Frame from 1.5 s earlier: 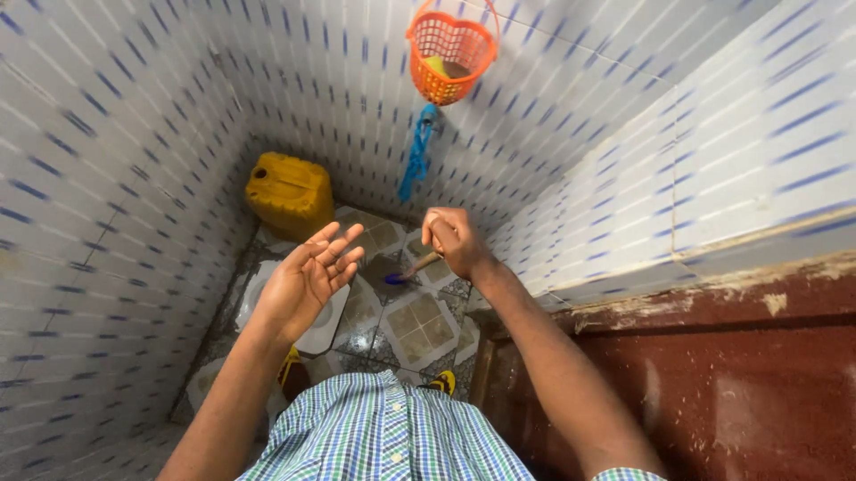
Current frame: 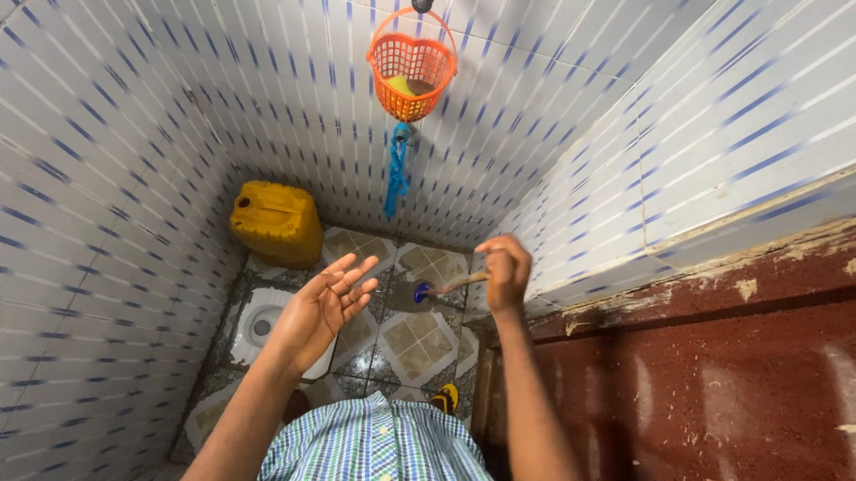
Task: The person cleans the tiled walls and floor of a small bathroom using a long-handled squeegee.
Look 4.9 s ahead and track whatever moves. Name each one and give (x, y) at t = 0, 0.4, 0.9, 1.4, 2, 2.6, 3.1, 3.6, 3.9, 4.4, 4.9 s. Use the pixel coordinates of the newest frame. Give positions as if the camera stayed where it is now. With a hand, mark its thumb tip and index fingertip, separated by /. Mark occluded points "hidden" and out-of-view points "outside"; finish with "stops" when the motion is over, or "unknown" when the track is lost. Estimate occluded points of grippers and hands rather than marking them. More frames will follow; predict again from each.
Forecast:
wooden-handled mop with blue head: (452, 285) (454, 283) (442, 278) (428, 279) (407, 273) (391, 270) (365, 264) (320, 256) (354, 269) (438, 286) (461, 289)
left hand: (333, 271)/(353, 254) (320, 273)/(338, 255) (321, 266)/(340, 246) (319, 252)/(341, 233) (303, 259)/(323, 238) (286, 258)/(305, 238) (263, 264)/(281, 243) (261, 264)/(280, 243) (279, 262)/(297, 242) (327, 256)/(346, 239) (346, 259)/(364, 242)
right hand: (498, 253)/(482, 256) (523, 243)/(515, 249) (514, 234)/(510, 238) (486, 230)/(473, 237) (454, 236)/(438, 234) (434, 213)/(419, 213) (412, 182)/(410, 213) (316, 196)/(331, 224) (354, 211)/(371, 235) (474, 221)/(481, 251) (515, 235)/(511, 235)

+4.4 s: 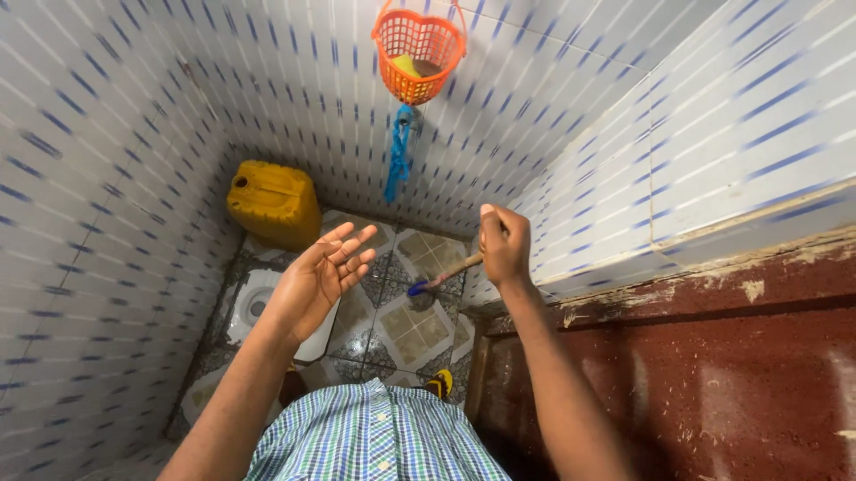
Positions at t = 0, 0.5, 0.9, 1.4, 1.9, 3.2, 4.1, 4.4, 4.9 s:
wooden-handled mop with blue head: (445, 275) (468, 279) (471, 277) (466, 279) (460, 276) (450, 205) (411, 243) (416, 262) (439, 280)
left hand: (333, 242)/(352, 224) (353, 246)/(371, 228) (345, 243)/(365, 226) (336, 249)/(355, 232) (335, 255)/(352, 235) (294, 252)/(312, 232) (307, 256)/(325, 237) (316, 248)/(337, 234) (328, 250)/(347, 233)
right hand: (485, 210)/(490, 240) (526, 225)/(522, 226) (554, 228)/(553, 214) (555, 230)/(555, 213) (545, 226)/(535, 226) (632, 83)/(612, 84) (448, 203)/(439, 224) (454, 221)/(450, 246) (541, 230)/(528, 235)

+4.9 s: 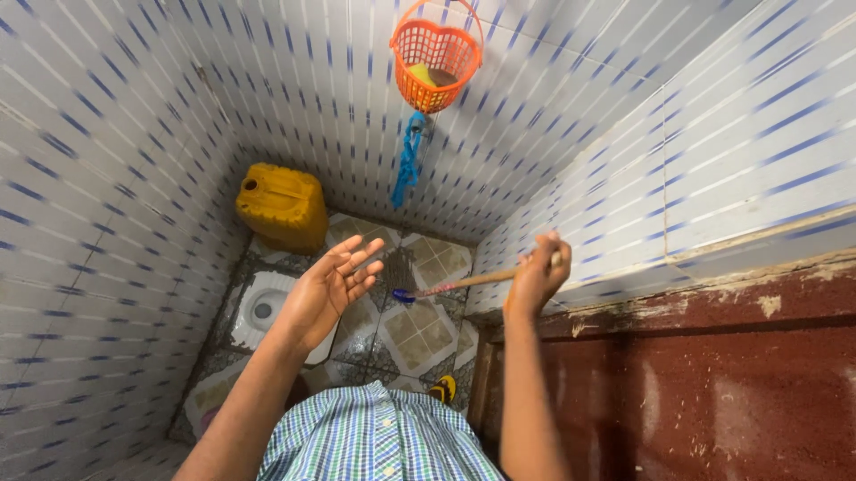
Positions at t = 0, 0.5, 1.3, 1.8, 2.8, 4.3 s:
wooden-handled mop with blue head: (449, 286) (440, 278) (422, 274) (408, 256) (394, 255) (481, 307)
left hand: (342, 254)/(360, 238) (333, 254)/(350, 237) (303, 259)/(321, 238) (303, 258)/(321, 238) (292, 255)/(314, 237) (363, 263)/(379, 248)
right hand: (552, 238)/(539, 243) (519, 218)/(510, 219) (515, 222)/(491, 231) (472, 198)/(462, 216) (482, 180)/(475, 189) (593, 264)/(586, 278)

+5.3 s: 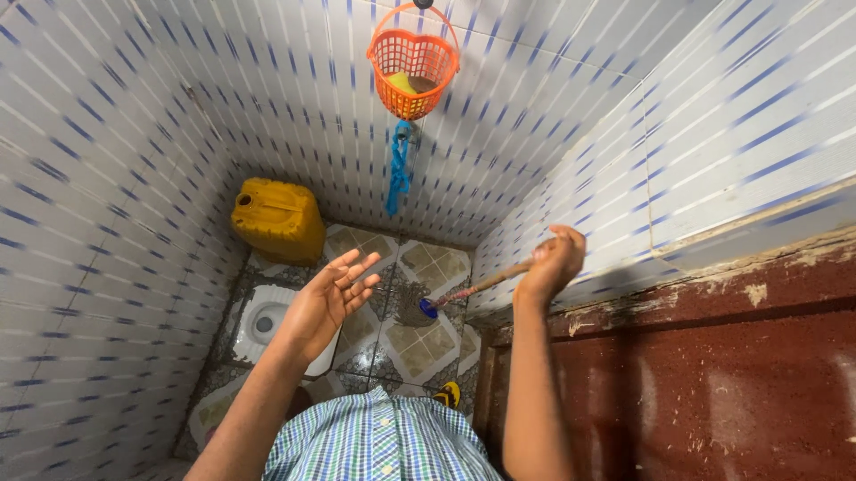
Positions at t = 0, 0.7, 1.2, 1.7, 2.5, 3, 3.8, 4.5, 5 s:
wooden-handled mop with blue head: (469, 291) (449, 276) (387, 246) (333, 242) (435, 274) (460, 282) (468, 294) (462, 293) (475, 274)
left hand: (341, 269)/(358, 251) (327, 273)/(344, 255) (265, 289)/(279, 271) (248, 293)/(269, 277) (319, 277)/(339, 264) (336, 272)/(357, 261) (369, 286)/(388, 272) (392, 284)/(411, 271) (480, 290)/(494, 261)
right hand: (546, 240)/(541, 236) (530, 221)/(521, 246) (431, 188)/(429, 210) (366, 194)/(370, 215) (471, 234)/(476, 254) (486, 240)/(477, 253) (521, 250)/(512, 273) (483, 247)/(469, 261) (456, 272)/(463, 263)

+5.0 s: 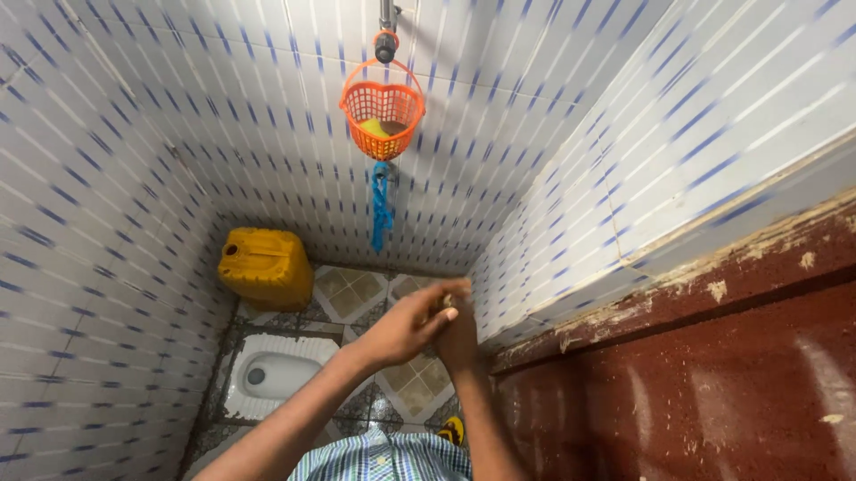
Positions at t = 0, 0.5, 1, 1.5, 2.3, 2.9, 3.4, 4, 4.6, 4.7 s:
wooden-handled mop with blue head: (449, 302) (449, 288) (438, 320) (429, 309) (418, 294) (423, 285) (404, 288) (404, 293) (398, 295) (396, 298)
left hand: (452, 316)/(463, 287) (460, 298)/(457, 278) (356, 316)/(368, 300) (282, 302)/(298, 282) (301, 307)/(322, 292) (298, 315)/(317, 300) (300, 312)/(319, 299) (283, 307)/(304, 291) stops
right hand: (432, 302)/(439, 293) (435, 289)/(429, 294) (487, 291)/(480, 290) (477, 254)/(465, 277) (447, 237)/(441, 252) (477, 233)/(468, 240) (449, 230)/(440, 233) (456, 234)/(452, 227) (446, 243)/(440, 239) (446, 250)/(442, 248)

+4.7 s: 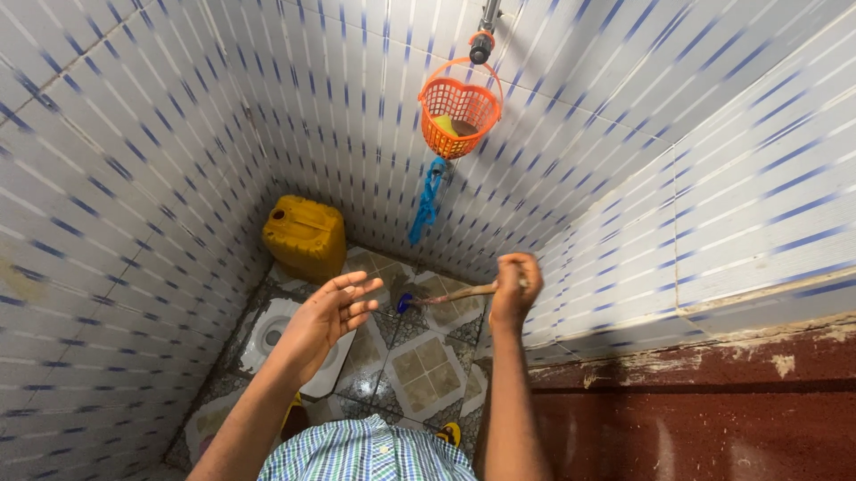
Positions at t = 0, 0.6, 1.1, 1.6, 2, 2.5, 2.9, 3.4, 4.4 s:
wooden-handled mop with blue head: (447, 297) (418, 262) (370, 262) (416, 269) (481, 295) (511, 325) (513, 347) (510, 353) (499, 319)
left hand: (346, 289)/(365, 275) (306, 300)/(325, 284) (295, 305)/(315, 292) (320, 299)/(339, 285) (357, 304)/(376, 291) (380, 308)/(397, 296) (386, 312)/(405, 300) (388, 307)/(407, 297) (381, 308)/(401, 297)
right hand: (507, 260)/(503, 258) (484, 190)/(472, 192) (374, 228)/(360, 228) (430, 243)/(423, 252) (506, 264)/(497, 272) (553, 288)/(537, 297) (550, 312)/(532, 316) (561, 314)/(545, 309) (623, 261)/(592, 289)

